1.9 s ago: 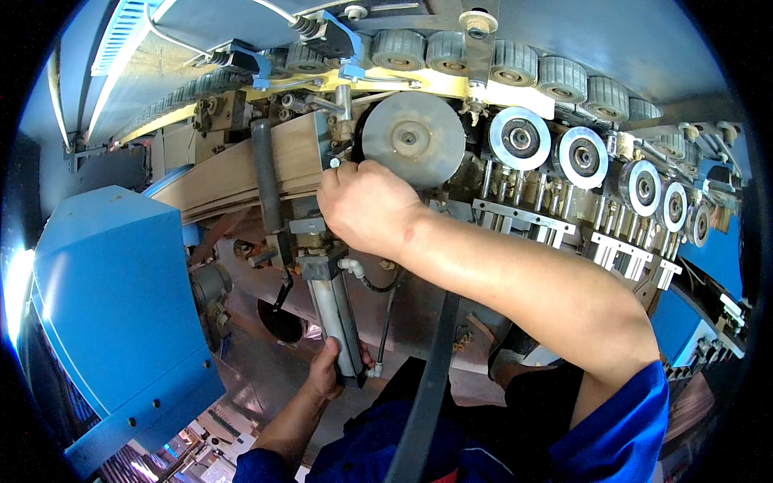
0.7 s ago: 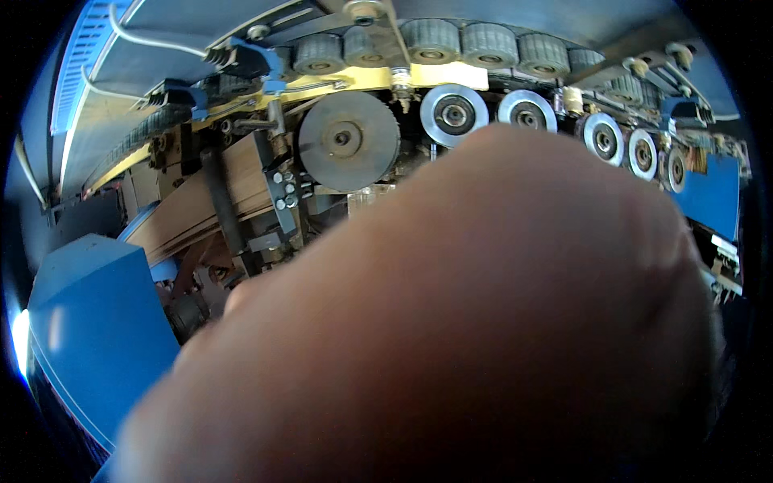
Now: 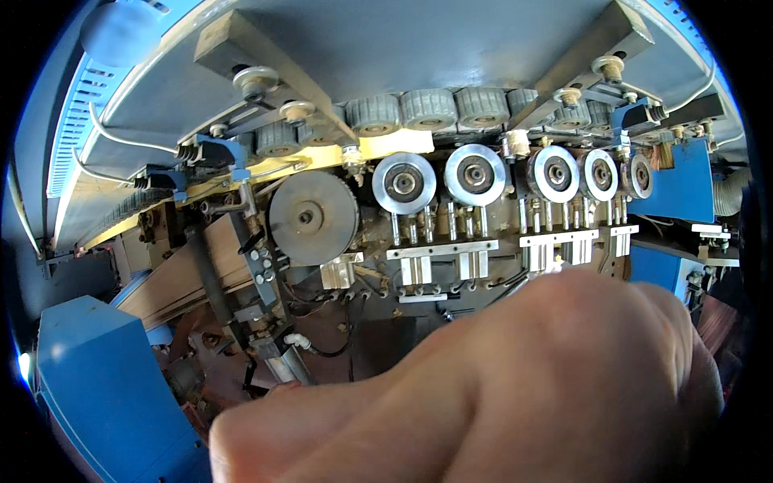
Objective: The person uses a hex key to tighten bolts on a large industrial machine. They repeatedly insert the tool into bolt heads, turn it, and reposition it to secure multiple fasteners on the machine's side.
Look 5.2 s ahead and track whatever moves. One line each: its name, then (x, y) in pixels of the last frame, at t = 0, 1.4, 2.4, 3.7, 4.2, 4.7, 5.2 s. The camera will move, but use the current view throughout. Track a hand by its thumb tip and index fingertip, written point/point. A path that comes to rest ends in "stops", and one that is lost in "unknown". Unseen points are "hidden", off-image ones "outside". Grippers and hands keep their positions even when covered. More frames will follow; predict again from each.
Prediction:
L-shaped steel socket wrench: hidden (472, 316) (271, 253) (279, 252) (274, 236) (272, 233) (293, 296)
left hand: (347, 396)/(318, 366) (396, 381)/(383, 347) (251, 280)/(241, 272) (256, 268)/(243, 256) (256, 267)/(245, 256) (258, 270)/(246, 265) (245, 279)/(255, 261)
right hand: outside (486, 331)/(494, 319) (317, 224)/(320, 221) (336, 238)/(328, 228) (323, 207)/(316, 203) (310, 203)/(309, 199) (322, 325)/(334, 312)

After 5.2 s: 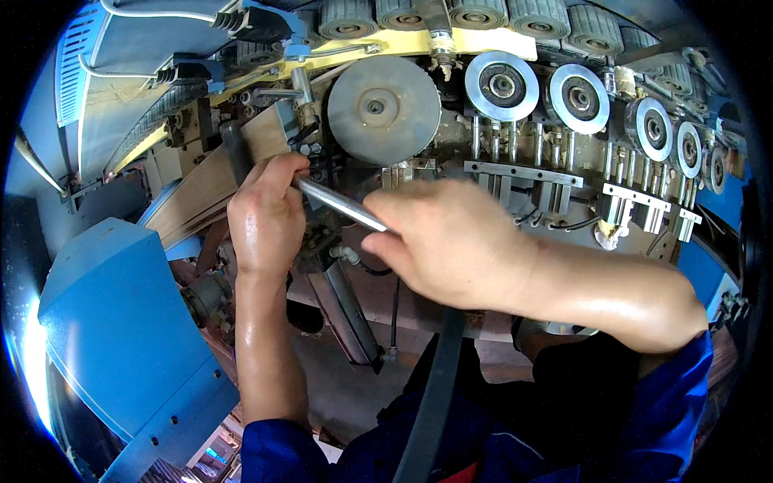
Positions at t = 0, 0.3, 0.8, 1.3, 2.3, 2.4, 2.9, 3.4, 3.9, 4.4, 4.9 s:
L-shaped steel socket wrench: (344, 205) (347, 213) (325, 224) (314, 246) (319, 269) (319, 269) (319, 272) (321, 271) (338, 263) (338, 225) (334, 166)
left hand: (285, 183)/(299, 161) (293, 183)/(307, 161) (282, 195)/(283, 160) (289, 172)/(281, 167) (281, 174)/(275, 168) (280, 175)/(273, 171) (277, 177)/(271, 174) (280, 178)/(273, 175) (292, 172)/(285, 168) (292, 160)/(289, 171) (277, 150)/(285, 173)
right hand: (378, 244)/(394, 229) (369, 248)/(384, 241) (338, 261)/(354, 258) (310, 273)/(326, 273) (316, 202)/(322, 182) (315, 200)/(322, 183) (322, 191)/(323, 173) (326, 185)/(331, 172) (341, 214)/(344, 206) (369, 266)/(375, 240) (408, 175)/(400, 161)

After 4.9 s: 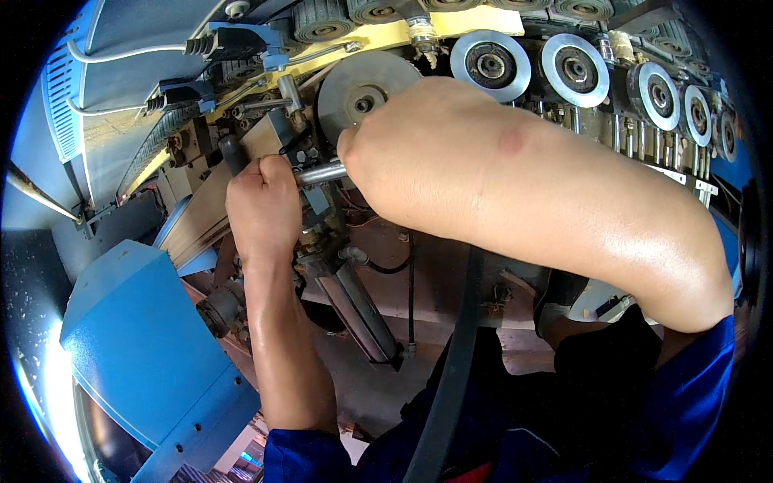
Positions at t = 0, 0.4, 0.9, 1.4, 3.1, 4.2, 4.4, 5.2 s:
L-shaped steel socket wrench: (326, 171) (342, 233) (441, 294) (531, 284) (530, 277) stops
left hand: (270, 163)/(282, 184) (285, 166)/(285, 181) (305, 170)/(282, 165) (301, 161)/(275, 160) (336, 230)/(307, 204) (367, 109)/(334, 60) (369, 108)/(334, 63) (388, 331)/(344, 304)
right hand: (399, 172)/(390, 158) (364, 270)/(380, 255) (484, 312)/(487, 289) (553, 298)/(560, 288) (550, 293)/(562, 287) stops

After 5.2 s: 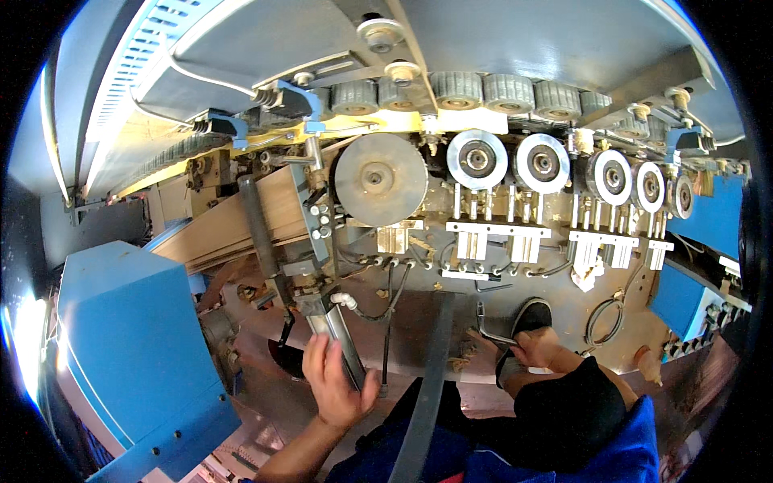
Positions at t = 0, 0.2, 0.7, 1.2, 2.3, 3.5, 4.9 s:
left hand: (367, 369)/(335, 339) (358, 383)/(333, 362) (343, 369)/(367, 374) (343, 370)/(366, 375) (325, 347)/(345, 342) (412, 195)/(352, 149) (390, 375)/(360, 351)
right hand: (513, 352)/(524, 345) (514, 350)/(524, 345) (516, 351)/(526, 346) (515, 352)/(525, 346) (509, 337)/(520, 333) (515, 347)/(525, 341) (512, 350)/(518, 341)

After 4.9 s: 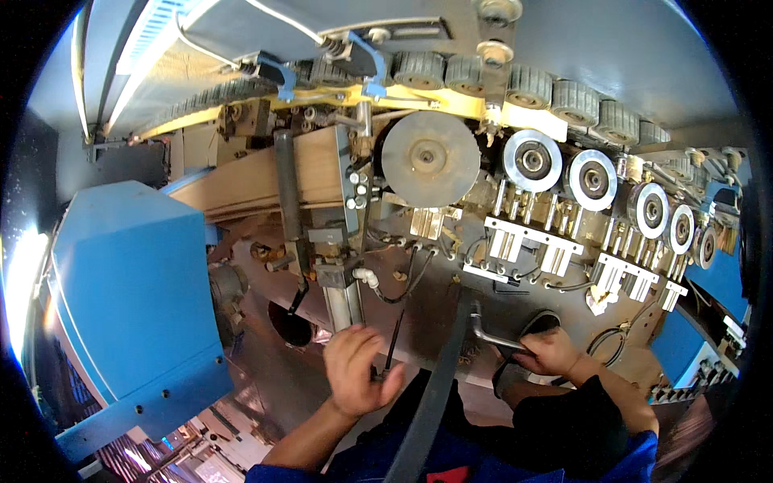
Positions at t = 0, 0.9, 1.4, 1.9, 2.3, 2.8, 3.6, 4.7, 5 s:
L-shaped steel socket wrench: hidden (411, 197) (389, 207) (356, 193) (363, 182) (372, 204) (392, 212) (388, 260) (371, 280)
left hand: (399, 362)/(376, 332) (374, 359)/(341, 325) (374, 359)/(343, 326) (352, 359)/(322, 333) (328, 215)/(319, 190) (331, 214)/(328, 195) (338, 224)/(335, 206) (349, 189)/(338, 191) (351, 189)/(339, 190)
right hand: (518, 358)/(526, 350) (465, 225)/(471, 205) (446, 225)/(439, 197) (423, 159)/(423, 156) (450, 174)/(448, 163) (441, 213)/(440, 202) (468, 221)/(469, 204) (434, 305)/(447, 281) (393, 332)/(412, 314)

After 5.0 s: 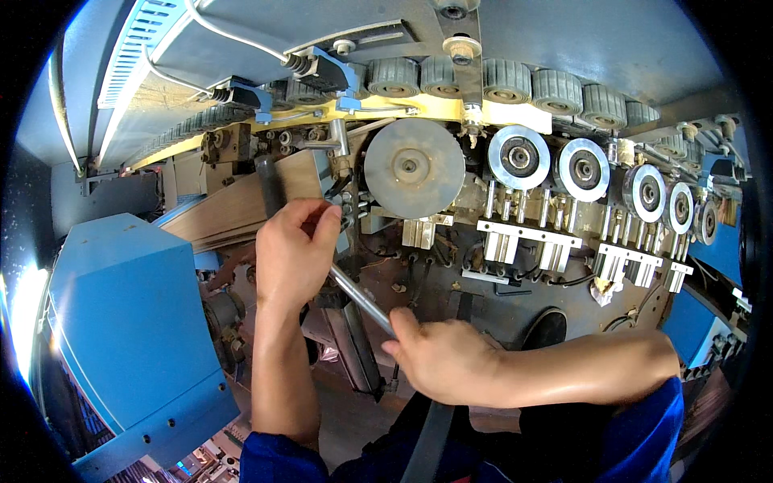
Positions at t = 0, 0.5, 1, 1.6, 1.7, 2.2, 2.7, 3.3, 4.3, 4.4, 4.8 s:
L-shaped steel socket wrench: (362, 298) (356, 293) (345, 291) (367, 285) (366, 270) (393, 328) (505, 330) hidden (493, 323) stops
left hand: (334, 208)/(323, 210) (349, 355)/(306, 324) (360, 357)/(364, 347) (340, 338)/(300, 302) (332, 274)/(294, 240) (340, 312)/(325, 293) (341, 358)/(374, 356) (337, 359)/(373, 363) (331, 359)/(370, 363) stops
right hand: (390, 349)/(408, 329) (387, 350)/(405, 333) (373, 352)/(385, 335) (430, 330)/(432, 318) (435, 323)/(436, 313) (479, 335)/(489, 327) (529, 345)/(540, 336) (425, 304)/(420, 284) (331, 218)/(326, 214) (334, 223)/(320, 215) (330, 226)/(314, 212)

